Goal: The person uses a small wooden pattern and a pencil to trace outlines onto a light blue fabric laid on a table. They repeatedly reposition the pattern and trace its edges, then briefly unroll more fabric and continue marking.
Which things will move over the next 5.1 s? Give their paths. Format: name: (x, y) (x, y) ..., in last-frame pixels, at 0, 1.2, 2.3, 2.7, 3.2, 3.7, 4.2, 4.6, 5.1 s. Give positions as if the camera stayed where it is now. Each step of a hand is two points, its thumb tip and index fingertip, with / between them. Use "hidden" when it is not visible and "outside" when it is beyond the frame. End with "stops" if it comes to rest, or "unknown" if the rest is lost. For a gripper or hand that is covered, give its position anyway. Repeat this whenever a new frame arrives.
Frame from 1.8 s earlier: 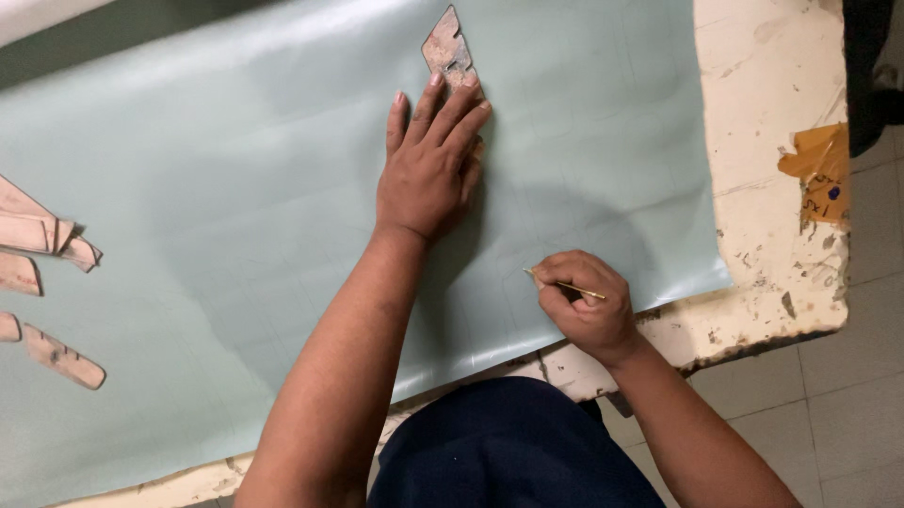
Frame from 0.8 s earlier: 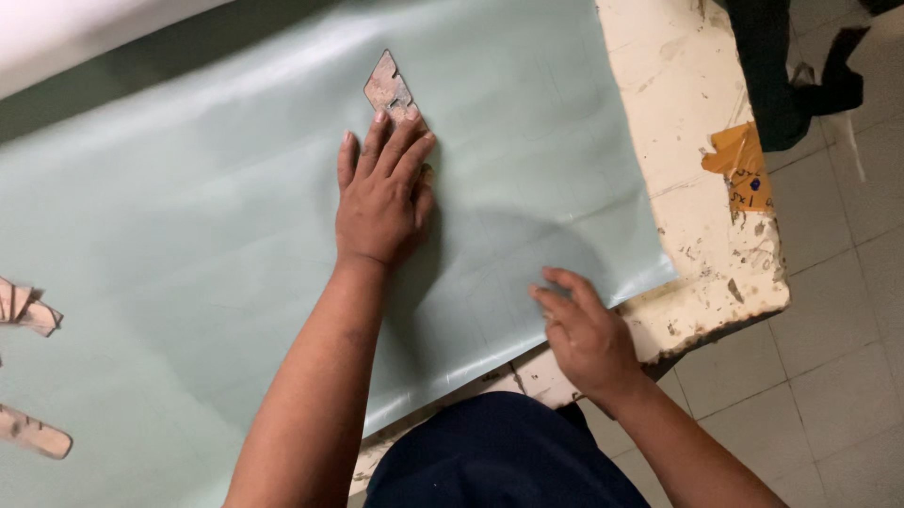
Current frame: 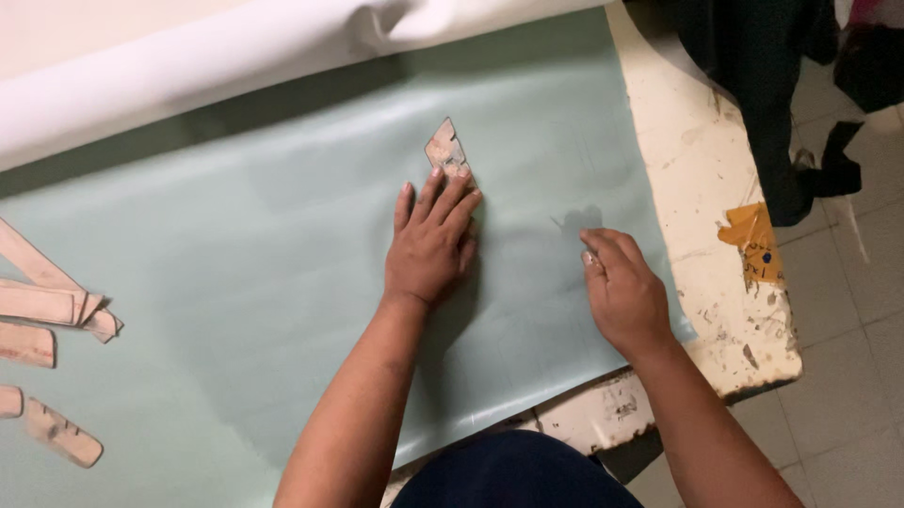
small notched wooden pattern: (453, 169) (463, 183) (478, 211) (484, 208) (485, 206) (485, 206) (485, 204) (486, 204) (488, 195)
thin yellow marking pencil: (589, 257) (577, 204) (577, 208) (577, 206) (577, 207) (577, 207) (577, 207) (577, 207) (590, 202)
left hand: (467, 235)/(475, 191) (466, 205)/(446, 146) (481, 260)/(470, 200) (486, 256)/(475, 197) (489, 251)/(472, 194) (485, 250)/(472, 195) (485, 249)/(472, 191) (486, 247)/(472, 190) (494, 254)/(494, 229)
right hand: (585, 258)/(580, 236) (579, 202)/(575, 183) stops

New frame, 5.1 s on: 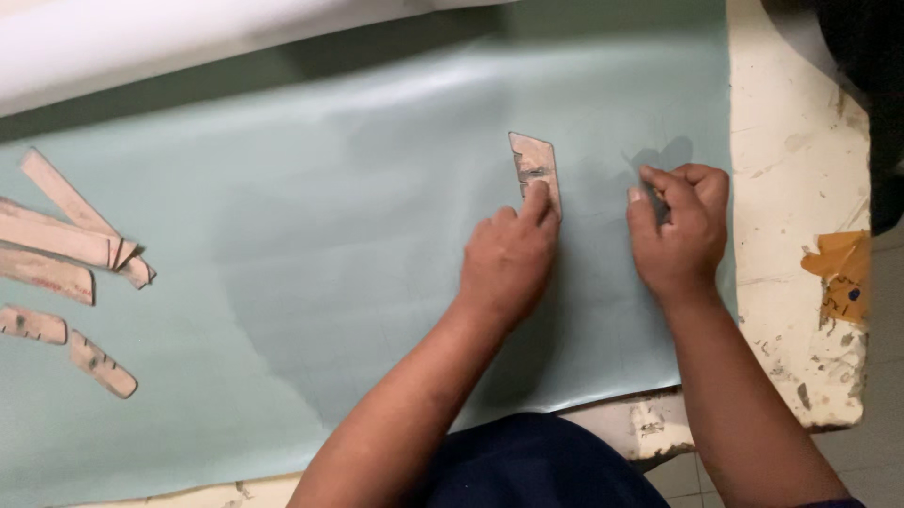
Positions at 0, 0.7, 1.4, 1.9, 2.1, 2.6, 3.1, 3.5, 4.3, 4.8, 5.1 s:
thin yellow marking pencil: (653, 198) (553, 200) (556, 174) (558, 155) (553, 142) (551, 123) (576, 124) (599, 156) (565, 233) (585, 170) (581, 169)
left hand: (534, 240)/(538, 212) (588, 268)/(585, 266) (584, 261)/(576, 224) (581, 252)/(576, 199) (582, 251)/(571, 203) (577, 236)/(567, 218) (537, 217)/(556, 211) (538, 210)/(542, 207) (536, 211)/(541, 203) (537, 209)/(530, 207) (539, 207)/(529, 208)
right hand: (641, 190)/(642, 171) (536, 211)/(542, 201) (539, 183)/(543, 178) (544, 166)/(546, 158) (535, 150)/(538, 142) (533, 126)/(536, 123) (560, 126)/(560, 123) (583, 160)/(585, 157) (547, 229)/(553, 224) (584, 169)/(582, 166) (575, 166)/(576, 165)

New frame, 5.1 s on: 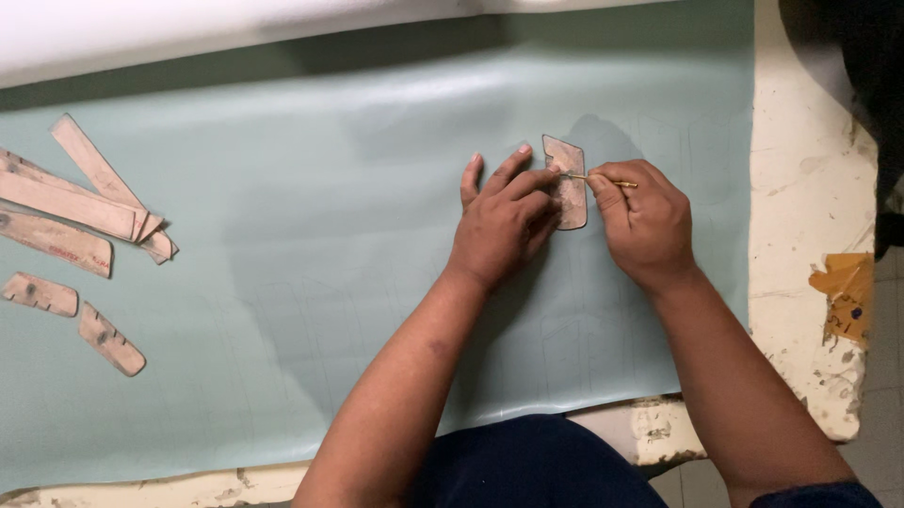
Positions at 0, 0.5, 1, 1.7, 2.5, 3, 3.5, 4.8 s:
small notched wooden pattern: (568, 183) (568, 181) (530, 155) (503, 153) (536, 180) stops
thin yellow marking pencil: (602, 179) (674, 164) (659, 163) (621, 171) (685, 200) (613, 272) (602, 236) (466, 309)
light blue fabric sheet with roll: (356, 248) (356, 248) (356, 248) (356, 248) (356, 248) (356, 248) (356, 248) (302, 263)
left hand: (555, 214)/(546, 214) (552, 239)/(567, 208) (555, 222)/(549, 187) (539, 208)/(523, 175) (499, 200)/(496, 153) (441, 326)/(433, 286) (438, 364)/(439, 306) (295, 357)/(301, 331)
right hand: (596, 176)/(596, 175) (665, 155)/(665, 154) (637, 151)/(650, 152) (602, 165)/(615, 164) (677, 185)/(666, 195) (611, 272)/(604, 251) (592, 234)/(590, 217) (447, 323)/(451, 293)

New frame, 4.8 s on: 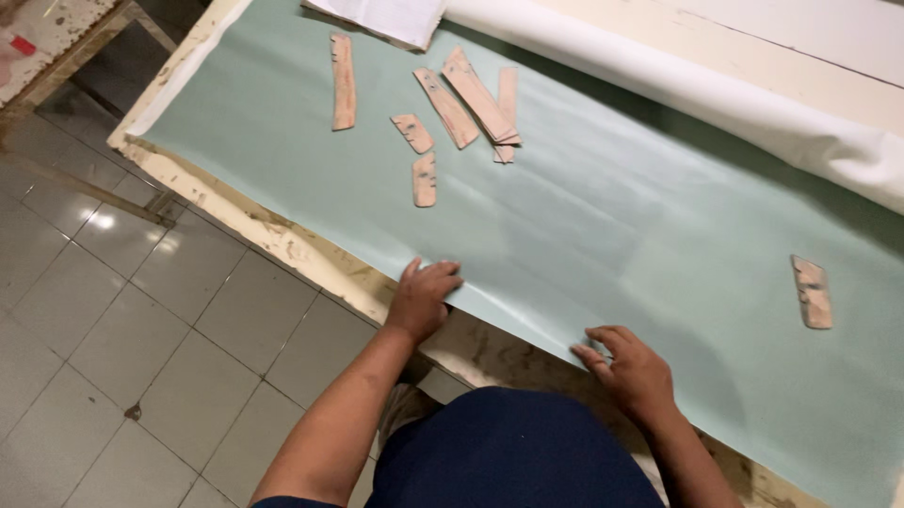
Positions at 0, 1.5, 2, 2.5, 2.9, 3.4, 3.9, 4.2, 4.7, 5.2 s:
thin yellow marking pencil: (599, 353) (468, 332) hidden hidden hidden (387, 220) (495, 138) (553, 89) (471, 88) (415, 268)
light blue fabric sheet with roll: (551, 226) (513, 203) (526, 213) (525, 205) (484, 182) (484, 182) (484, 182) (511, 213) (524, 169) (524, 169)
open notebook: (379, 17) (379, 17) (379, 17) (379, 17) (379, 17) (379, 17) (384, 11) (361, 16) outside outside
long curved notched wooden pattern: (343, 82) (343, 82) (343, 82) (343, 82) (343, 82) (331, 111) (331, 123) stops
left hand: (438, 296)/(458, 282) (318, 261)/(332, 248) (307, 278)/(322, 265) (325, 287)/(327, 275) (311, 206)/(322, 216) (354, 81)/(341, 65) (356, 46)/(367, 51) (324, 67)/(334, 66) (367, 22)/(370, 26) outside
right hand: (579, 350)/(591, 335) (464, 329)/(463, 320) (459, 344)/(453, 336) (463, 348)/(462, 338) (396, 230)/(415, 217) (375, 220)/(388, 202) (485, 121)/(497, 132) (542, 66)/(539, 84) (462, 80)/(471, 83) (404, 254)/(417, 259)

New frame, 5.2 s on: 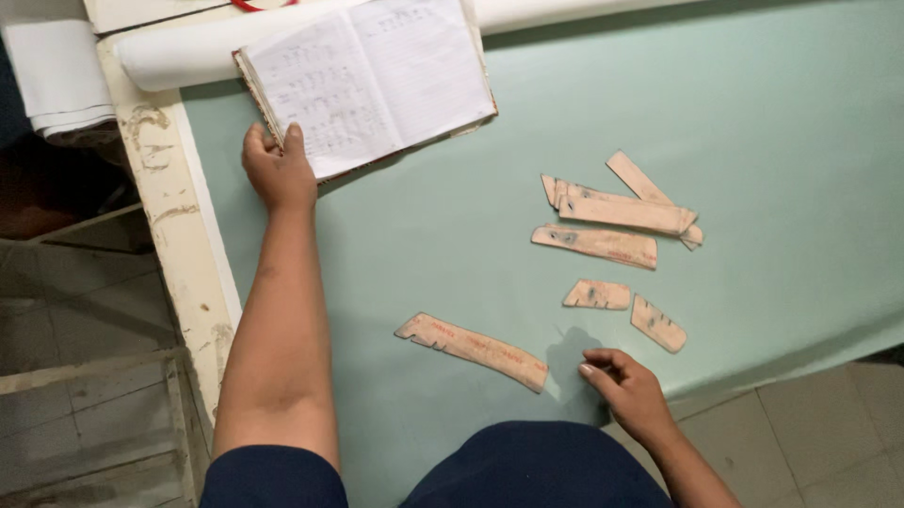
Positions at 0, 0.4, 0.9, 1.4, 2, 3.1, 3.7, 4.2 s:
thin yellow marking pencil: (605, 370) (540, 370) (602, 310) (656, 212) (679, 263) (707, 237) (687, 259) (624, 234)
open notebook: (367, 82) (376, 104) stops
long curved notched wooden pattern: (475, 349) (469, 347) (544, 301) (556, 306) stops
long notched wooden pattern: (621, 212) (621, 212) (621, 212) (613, 207) (647, 217) (593, 243) stops
straight wooden pattern strip: (644, 186) (644, 186) (644, 186) (644, 186) (644, 186) (675, 191) (678, 212) (669, 196)
left hand: (296, 126)/(266, 121) (389, 343)/(365, 315) (396, 402)/(377, 371) (387, 408)/(367, 376) (386, 408)/(367, 375) (371, 396)/(367, 376) stops
right hand: (586, 368)/(584, 356) (518, 385)/(528, 338) (580, 306)/(585, 297) (633, 235)/(651, 206) (658, 257)/(665, 251) (682, 227)/(682, 228) (657, 261)/(677, 243) (606, 240)/(619, 213)

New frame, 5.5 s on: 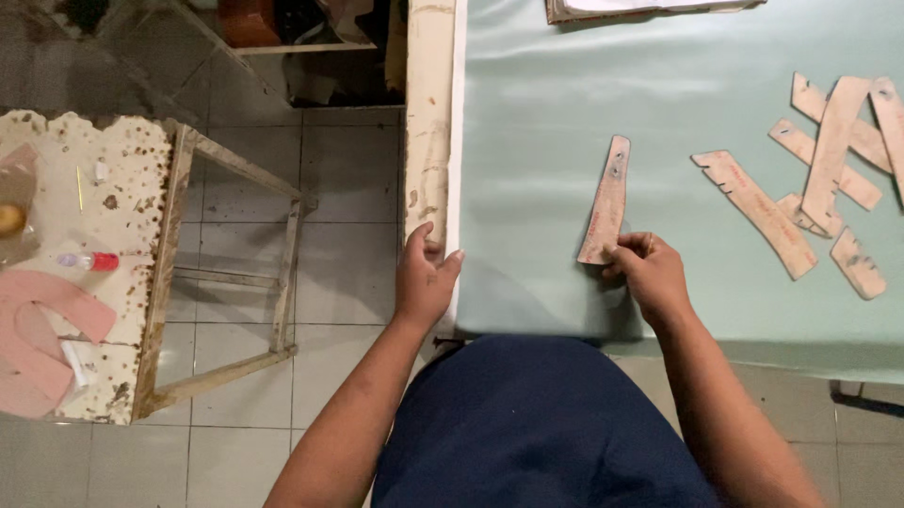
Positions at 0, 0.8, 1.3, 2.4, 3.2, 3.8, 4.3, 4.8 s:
thin yellow marking pencil: (638, 247) (562, 181) (552, 205) hidden hidden hidden hidden hidden
tapered wooden pattern with holes: (607, 202) (498, 181) (531, 171) (496, 172) (496, 176) (494, 176) (496, 175) (498, 166)
left hand: (455, 255)/(428, 227) (458, 263)/(450, 248) (459, 243)/(455, 217) (479, 225)/(483, 174) (479, 227)/(481, 179) (478, 228)/(482, 179) (479, 227)/(481, 179) (490, 213)/(494, 194)
right hand: (611, 248)/(614, 244) (537, 189)/(535, 181) (523, 217)/(553, 182) (497, 224)/(515, 171) (494, 227)/(512, 173) (495, 226)/(512, 173) (495, 226)/(512, 173) (511, 205)/(523, 171)

